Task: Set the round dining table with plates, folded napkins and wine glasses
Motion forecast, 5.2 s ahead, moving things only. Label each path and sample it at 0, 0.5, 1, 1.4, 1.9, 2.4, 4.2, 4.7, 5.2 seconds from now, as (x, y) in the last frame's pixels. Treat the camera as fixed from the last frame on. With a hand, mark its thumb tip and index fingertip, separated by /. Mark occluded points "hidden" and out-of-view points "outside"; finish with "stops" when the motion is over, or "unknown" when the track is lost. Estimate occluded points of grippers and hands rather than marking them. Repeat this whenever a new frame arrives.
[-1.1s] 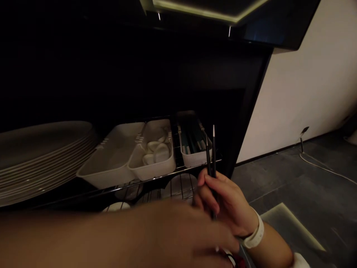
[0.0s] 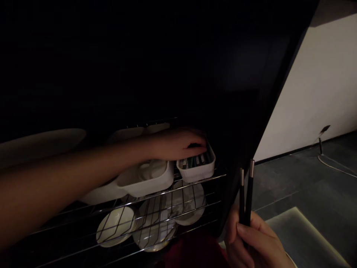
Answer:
black chopsticks with silver ends: (245, 217) (249, 221) (260, 239) (250, 240) (231, 219) (232, 236) hidden hidden (271, 237)
black chopsticks with silver ends: hidden hidden hidden (198, 140) (206, 170) (228, 250) hidden hidden (258, 236)
left hand: (204, 150)/(204, 156) (202, 152)/(204, 150) (204, 145)/(202, 140) (192, 137)/(200, 140) unknown
right hand: (235, 222)/(230, 240) (240, 231)/(235, 248) (248, 246)/(244, 267) (238, 243)/(234, 261) (221, 213)/(202, 226) (216, 223)/(200, 233) unknown

